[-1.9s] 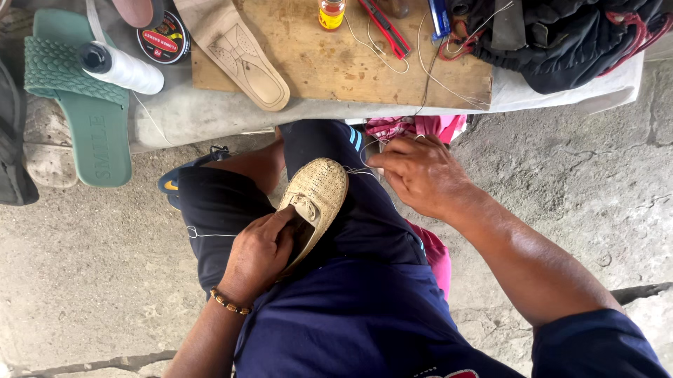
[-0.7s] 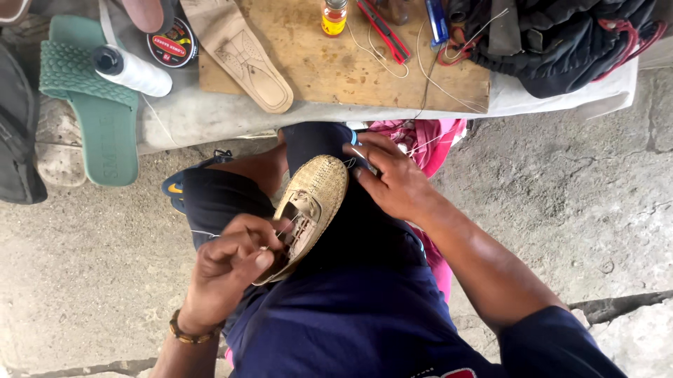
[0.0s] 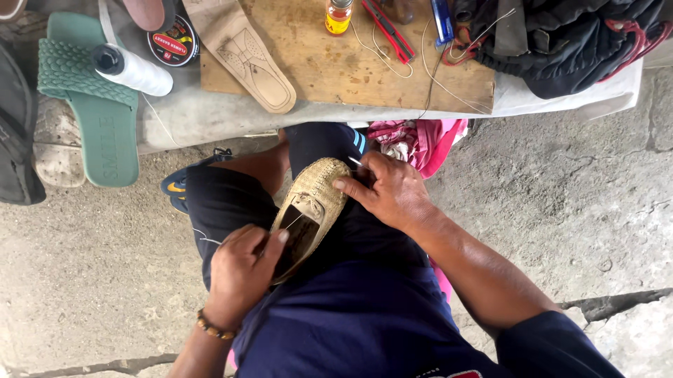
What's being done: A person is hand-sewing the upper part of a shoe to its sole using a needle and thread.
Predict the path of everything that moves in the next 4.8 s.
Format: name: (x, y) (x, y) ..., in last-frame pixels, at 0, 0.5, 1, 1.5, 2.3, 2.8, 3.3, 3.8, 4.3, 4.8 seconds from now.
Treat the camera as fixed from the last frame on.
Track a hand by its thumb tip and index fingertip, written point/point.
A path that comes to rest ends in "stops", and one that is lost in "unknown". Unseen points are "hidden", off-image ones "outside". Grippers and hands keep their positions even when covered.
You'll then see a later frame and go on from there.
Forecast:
sewing awl: (363, 166) (364, 168) (418, 173) (373, 189) (390, 188) (372, 193) (369, 192) (369, 190) (365, 182) (358, 180)
white stitching thread: (292, 223) (253, 238) (362, 175) (350, 194) (345, 165) stops
left hand: (281, 234)/(258, 260) (234, 251)/(241, 248) (327, 256)/(312, 237) (301, 257)/(299, 254) (325, 203)/(312, 151) (328, 195)/(314, 148) (327, 195)/(315, 148) (326, 195)/(314, 149) (331, 192)/(319, 154) (332, 190)/(320, 156)
right hand: (337, 183)/(365, 177) (343, 189)/(365, 174) (400, 161)/(397, 160) (349, 204)/(339, 170) (373, 195)/(365, 178) (372, 201)/(354, 179) (373, 199)/(353, 180) (375, 198)/(354, 180) (382, 187)/(359, 176) (380, 183)/(354, 177)

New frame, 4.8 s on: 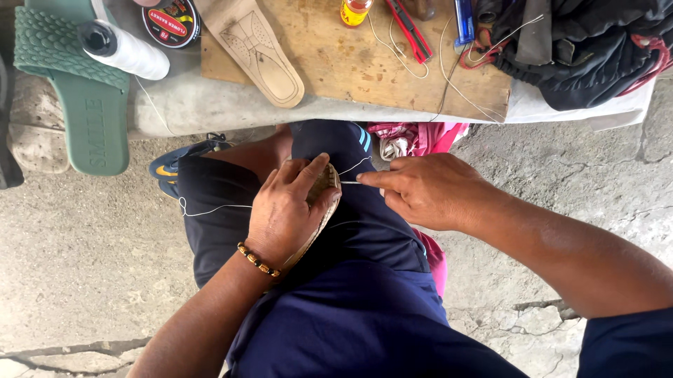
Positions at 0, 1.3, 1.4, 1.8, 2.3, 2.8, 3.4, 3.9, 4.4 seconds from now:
beige woven loafer: (316, 215) (308, 217) (307, 219) (313, 216) (315, 213) (311, 208) (305, 211) (303, 220) (299, 222)
sewing awl: (366, 184) (374, 193) (376, 195) (374, 197) (369, 192) (351, 191) (352, 185) (367, 183) (373, 188)
white stitching thread: (354, 166) (354, 166) (354, 166) (354, 166) (354, 166) (354, 166) (354, 166) (354, 166) (366, 208)
left hand: (338, 192)/(327, 155) (305, 237)/(292, 235) (312, 240)/(308, 244) (312, 213)/(318, 209) (333, 218)/(340, 194) (334, 217)/(336, 196) (327, 212)/(322, 199) (299, 226)/(287, 183) (238, 304)/(245, 296)
right hand: (389, 189)/(361, 180) (397, 201)/(373, 189) (399, 205)/(374, 191) (398, 208)/(371, 191) (398, 199)/(367, 189) (382, 200)/(351, 189) (383, 188)/(354, 180) (385, 194)/(366, 178) (384, 196)/(365, 181)

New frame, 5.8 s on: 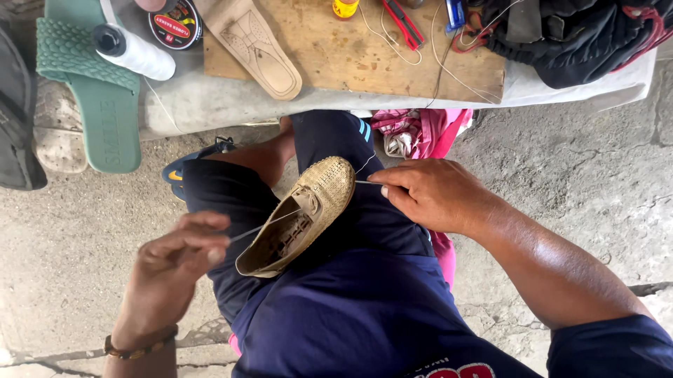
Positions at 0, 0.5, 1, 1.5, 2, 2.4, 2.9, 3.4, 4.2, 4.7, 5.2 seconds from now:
beige woven loafer: (303, 213) (308, 214) (312, 206) (317, 206) (310, 202) (308, 197) (311, 190) (299, 202) (302, 200) (300, 206) (301, 206)
sewing awl: (376, 184) (374, 190) (372, 183) (370, 182) (353, 177) (374, 161) (380, 154) (352, 155) (361, 157) (358, 164) (359, 164)
white stitching thread: (276, 220) (298, 232) (362, 164) (364, 168) (355, 169) (357, 159) (371, 147) (248, 209) (350, 152) (346, 158) (347, 159)
left hand: (226, 256)/(229, 245) (286, 242)/(295, 232) (315, 219)/(317, 223) (322, 219)/(316, 234) (312, 215)/(315, 231) (310, 208)/(311, 216) (310, 207)/(307, 221) (198, 238)/(208, 216) (277, 218)/(272, 191) (270, 219)/(276, 194) (276, 220)/(276, 196)
right hand: (386, 189)/(369, 179) (383, 196)/(367, 184) (381, 188)/(369, 181) (373, 181)/(382, 184) (352, 184)/(368, 181) (344, 181)/(382, 179) (352, 165)/(371, 160) (333, 170)/(353, 163) (363, 159)/(352, 154) stops

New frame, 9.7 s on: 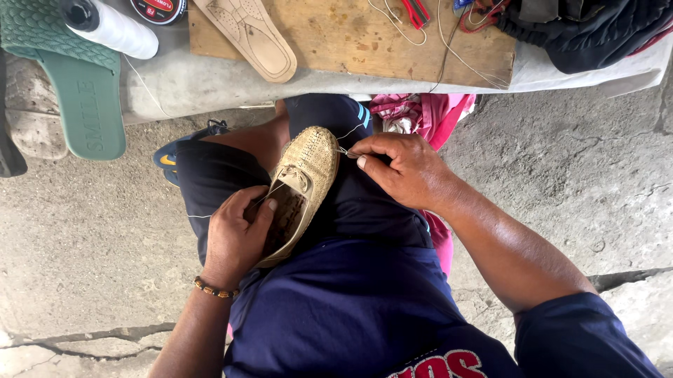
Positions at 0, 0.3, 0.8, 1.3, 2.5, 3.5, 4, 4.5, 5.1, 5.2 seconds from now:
beige woven loafer: (297, 192) (297, 192) (297, 191) (297, 192) (297, 192) (297, 193) (298, 186) (291, 193) (302, 220) (305, 221)
sewing awl: (357, 155) (358, 147) (358, 151) (358, 146) (551, 124) (358, 142) (390, 146) (394, 143) (355, 158) (358, 158)
white stitching thread: (344, 149) (345, 142) (345, 143) (346, 144) (426, 95) (284, 196) (350, 141) (349, 131) (334, 145) (339, 154)
left hand: (272, 202)/(267, 190) (273, 202)/(267, 190) (274, 202)/(268, 188) (272, 203)/(266, 187) (270, 207)/(266, 194) (279, 213)/(267, 221) (292, 225)/(291, 216) (308, 216)/(286, 218) (312, 228)/(317, 217) (324, 235)/(323, 225)
right hand: (360, 158)/(349, 152) (363, 151)/(352, 147) (364, 152)/(352, 148) (366, 147)/(353, 140) (542, 101)/(475, 112) (327, 156)/(358, 150) (365, 133)/(365, 130) (371, 156)/(369, 142) (342, 171)/(336, 155) (347, 175)/(339, 159)

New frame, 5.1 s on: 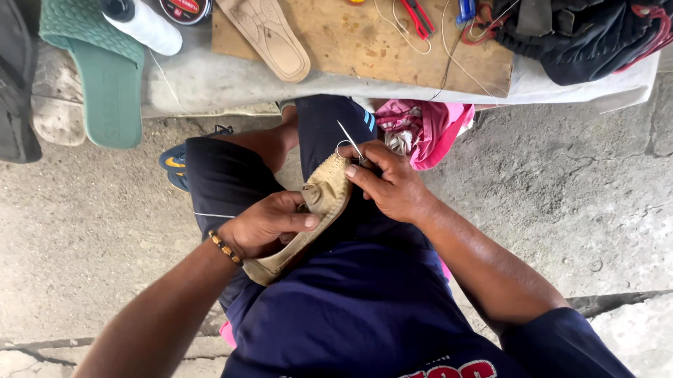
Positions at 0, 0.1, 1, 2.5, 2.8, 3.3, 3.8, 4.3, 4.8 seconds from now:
beige woven loafer: (308, 215) (311, 217) (273, 216) (304, 213) (313, 215) (311, 213) (311, 213) (312, 212) (318, 212)
sewing awl: (362, 156) (364, 157) (373, 153) (385, 176) (396, 181) (394, 183) (393, 180) (393, 177) (392, 171)
white stitching thread: (342, 144) (345, 154) (326, 144) (356, 146) (371, 152) stops
left hand: (318, 223)/(323, 213) (329, 230)/(328, 222) (282, 215)/(286, 198) (312, 203)/(322, 195) (331, 214)/(341, 197) (321, 214)/(331, 202) (319, 216)/(329, 202) (325, 216)/(336, 202) (331, 220)/(343, 208)
right hand: (349, 169)/(343, 154) (353, 173)/(345, 158) (353, 164)/(353, 152) (391, 187)/(376, 170) (397, 189)/(380, 163) (398, 190)/(378, 169) (401, 187)/(380, 167) (405, 186)/(380, 168) (413, 174)/(385, 169)

